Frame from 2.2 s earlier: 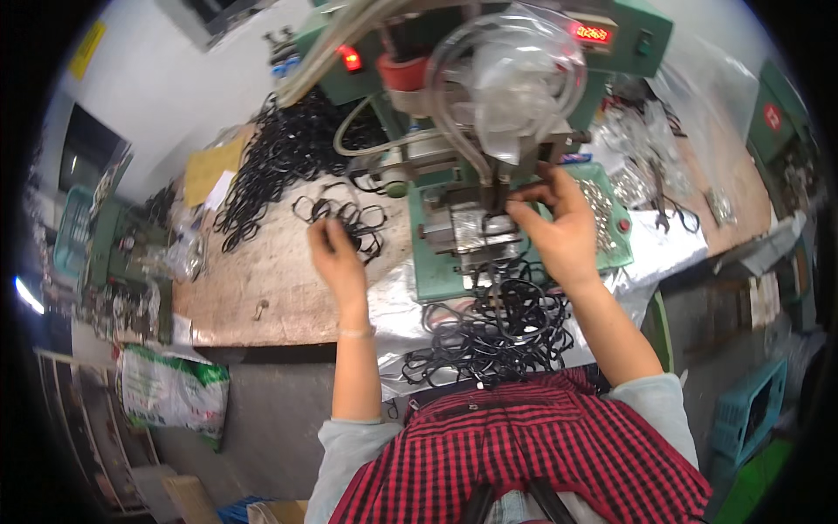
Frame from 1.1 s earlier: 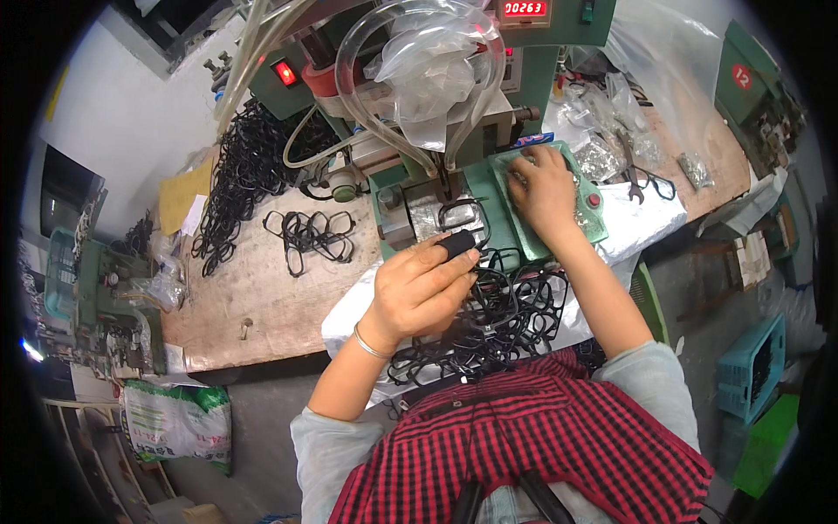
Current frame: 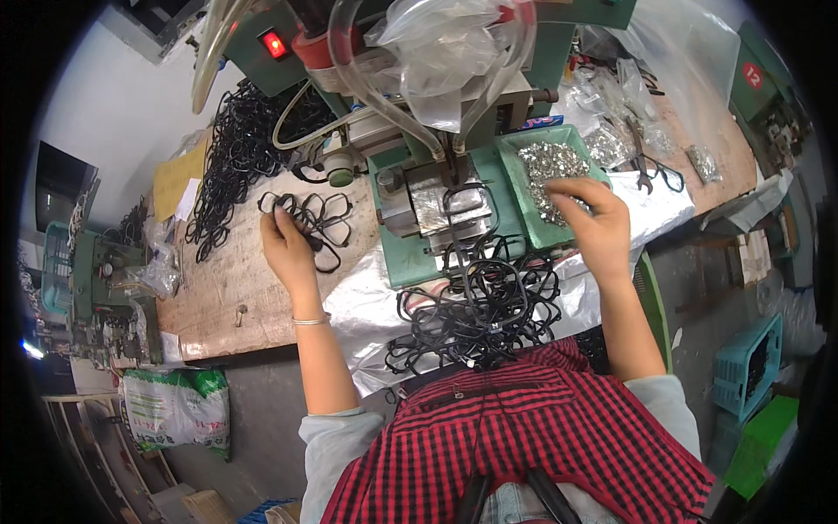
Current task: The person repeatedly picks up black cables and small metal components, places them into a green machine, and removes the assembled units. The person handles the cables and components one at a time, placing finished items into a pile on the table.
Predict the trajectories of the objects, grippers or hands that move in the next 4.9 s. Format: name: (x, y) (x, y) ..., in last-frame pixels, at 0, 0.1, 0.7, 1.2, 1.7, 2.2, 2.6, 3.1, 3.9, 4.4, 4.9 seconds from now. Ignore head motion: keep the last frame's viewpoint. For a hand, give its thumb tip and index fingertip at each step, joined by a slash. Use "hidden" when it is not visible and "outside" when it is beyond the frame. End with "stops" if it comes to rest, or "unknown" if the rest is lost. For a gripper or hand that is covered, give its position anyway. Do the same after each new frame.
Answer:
black eyeglass frame: (288, 214) (290, 208) (290, 170) (469, 237) (469, 245) (469, 245) (469, 245) hidden hidden hidden hidden
black eyeglass frame: hidden hidden hidden hidden (285, 225) (297, 223) (303, 199) (254, 290) (468, 242) (463, 248) (463, 248)
left hand: (282, 210)/(293, 224) (294, 204)/(305, 219) (290, 190)/(264, 178) (463, 266)/(473, 265) (283, 262)/(267, 254) (286, 220)/(281, 235) (305, 209)/(299, 213) (229, 339)/(198, 329) (472, 270)/(480, 266) (310, 238)/(311, 219) (315, 222)/(310, 209)
right hand: (559, 198)/(553, 185) (516, 187)/(511, 161) (460, 188)/(469, 133) (548, 189)/(552, 179) (562, 169)/(563, 160) (587, 199)/(586, 190) (496, 175)/(487, 162) (453, 182)/(461, 133) (558, 176)/(558, 170) (545, 173)/(544, 165) (511, 189)/(507, 173)

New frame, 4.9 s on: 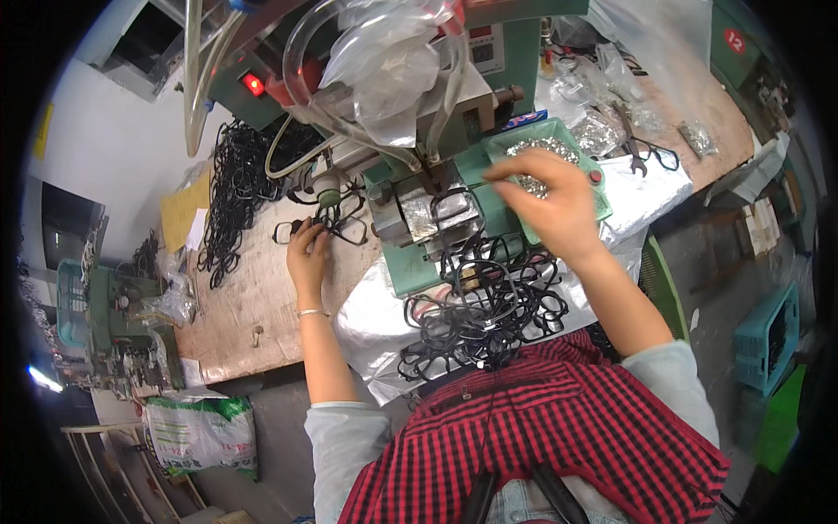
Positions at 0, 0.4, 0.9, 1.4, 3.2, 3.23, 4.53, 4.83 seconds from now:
black eyeglass frame: (302, 232) (283, 243) (467, 235) (464, 238) hidden hidden hidden hidden
black eyeglass frame: hidden hidden hidden hidden (268, 308) (258, 315) (466, 238) (467, 248)
left hand: (325, 237)/(319, 224) (261, 243)/(267, 247) (472, 280)/(467, 281) (459, 293)/(454, 285) (316, 314)/(300, 307) (305, 290)/(289, 285) (458, 277)/(469, 270) (286, 256)/(265, 250)
right hand: (502, 189)/(496, 174) (448, 187)/(453, 140) (533, 183)/(533, 165) (563, 174)/(562, 167) (443, 190)/(459, 150) (443, 190)/(457, 150) (540, 167)/(542, 160) (558, 167)/(558, 159)

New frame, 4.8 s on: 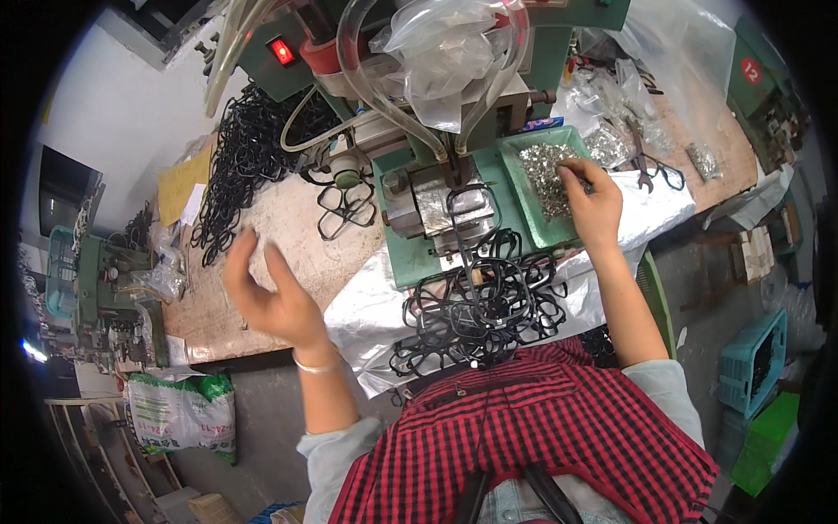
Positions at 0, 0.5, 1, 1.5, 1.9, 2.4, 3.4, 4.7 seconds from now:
black eyeglass frame: (343, 215) (336, 222) (310, 235) (437, 369) (469, 233) (472, 245) (472, 245) hidden
black eyeglass frame: (347, 207) (347, 207) (347, 207) (347, 207) (347, 207) (347, 207) (325, 213) (467, 237)
left hand: (285, 242)/(264, 234) (329, 221)/(333, 212) (313, 243)/(302, 244) (449, 359)/(437, 361) (469, 267)/(470, 266) (378, 277)/(369, 261) (319, 220)/(310, 209) (462, 238)/(477, 254)
right hand: (565, 172)/(565, 165) (591, 203)/(592, 193) (472, 179)/(479, 142) (479, 191)/(473, 151) (552, 188)/(554, 179) (520, 111)/(526, 110) (498, 180)/(496, 166) (557, 181)/(561, 175)

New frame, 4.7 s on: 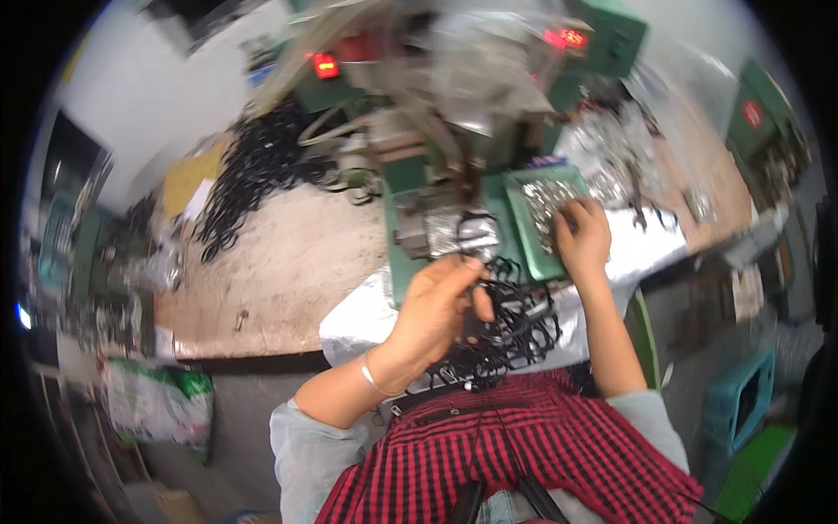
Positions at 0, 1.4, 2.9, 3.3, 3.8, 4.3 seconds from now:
bunch of black eyeglass frames: (291, 151) (344, 212) (361, 223) stops
black eyeglass frame: hidden (319, 208) (487, 269) (487, 269) (487, 269) hidden
black eyeglass frame: hidden hidden hidden hidden (333, 233) (301, 231)
left hand: (477, 261)/(487, 278) (326, 220)/(331, 197) (400, 306)/(398, 297) (341, 214)/(332, 213) (325, 215)/(331, 218) (271, 234)/(268, 219)
right hand: (564, 220)/(568, 215) (538, 228)/(540, 203) (595, 218)/(591, 213) (557, 199)/(557, 191) (563, 238)/(562, 226) (481, 208)/(492, 168)

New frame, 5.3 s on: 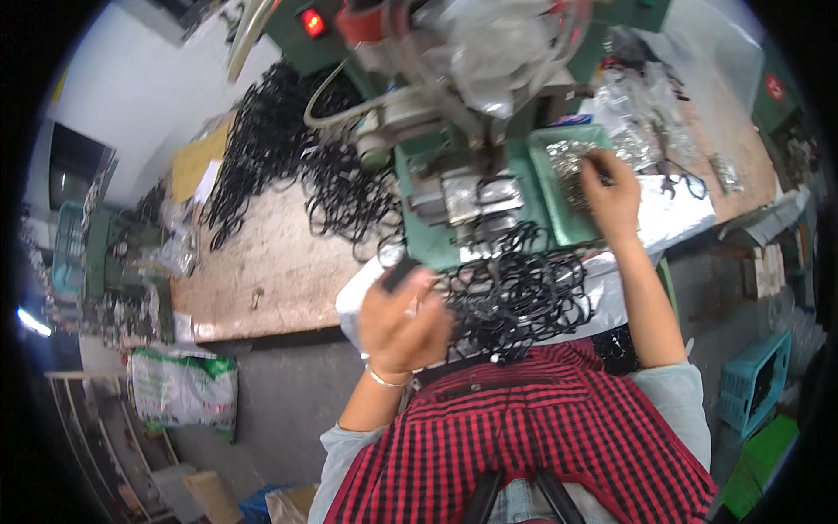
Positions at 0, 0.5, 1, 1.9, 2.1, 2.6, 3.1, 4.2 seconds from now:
black eyeglass frame: hidden (379, 202) (345, 211) (496, 231) (496, 231) (499, 235) (499, 235) hidden
black eyeglass frame: hidden hidden hidden hidden hidden (374, 250) (376, 223) (490, 234)
left hand: (431, 304)/(427, 295) (378, 212)/(390, 201) (340, 204)/(334, 198) (496, 257)/(496, 261) (495, 256)/(498, 257) (527, 365)/(535, 330) (391, 237)/(381, 230) (485, 261)/(487, 253)
right hand: (584, 165)/(588, 156) (585, 167)/(584, 159) (513, 166)/(516, 129) (578, 186)/(580, 176) (559, 167)/(563, 158) (583, 165)/(583, 156) (607, 195)/(607, 184) (570, 182)/(571, 165)

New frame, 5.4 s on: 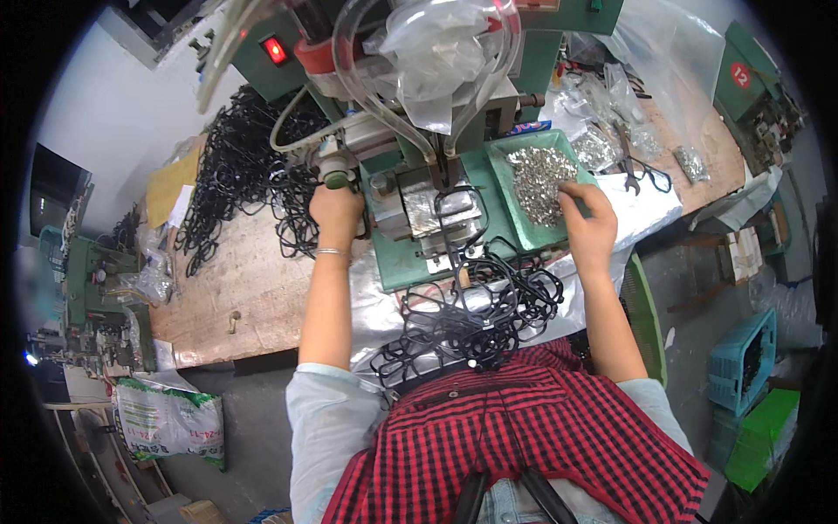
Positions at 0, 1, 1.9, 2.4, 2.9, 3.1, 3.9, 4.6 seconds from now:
black eyeglass frame: hidden (318, 232) (456, 244) (460, 245) (468, 244) (468, 244) hidden hidden
black eyeglass frame: hidden hidden hidden hidden hidden (299, 237) (293, 247) (458, 241)
left hand: (347, 189)/(348, 191) (338, 242)/(331, 234) (447, 280)/(450, 285) (424, 291)/(423, 288) (294, 254)/(295, 243) (305, 248)/(307, 238) (286, 240)/(283, 243) (472, 266)/(456, 271)
right hand: (564, 197)/(564, 187) (473, 217)/(473, 157) (550, 175)/(555, 171) (545, 169)/(546, 158) (535, 171)/(533, 160) (555, 191)/(554, 181) (439, 187)/(446, 151) (532, 192)/(534, 179)

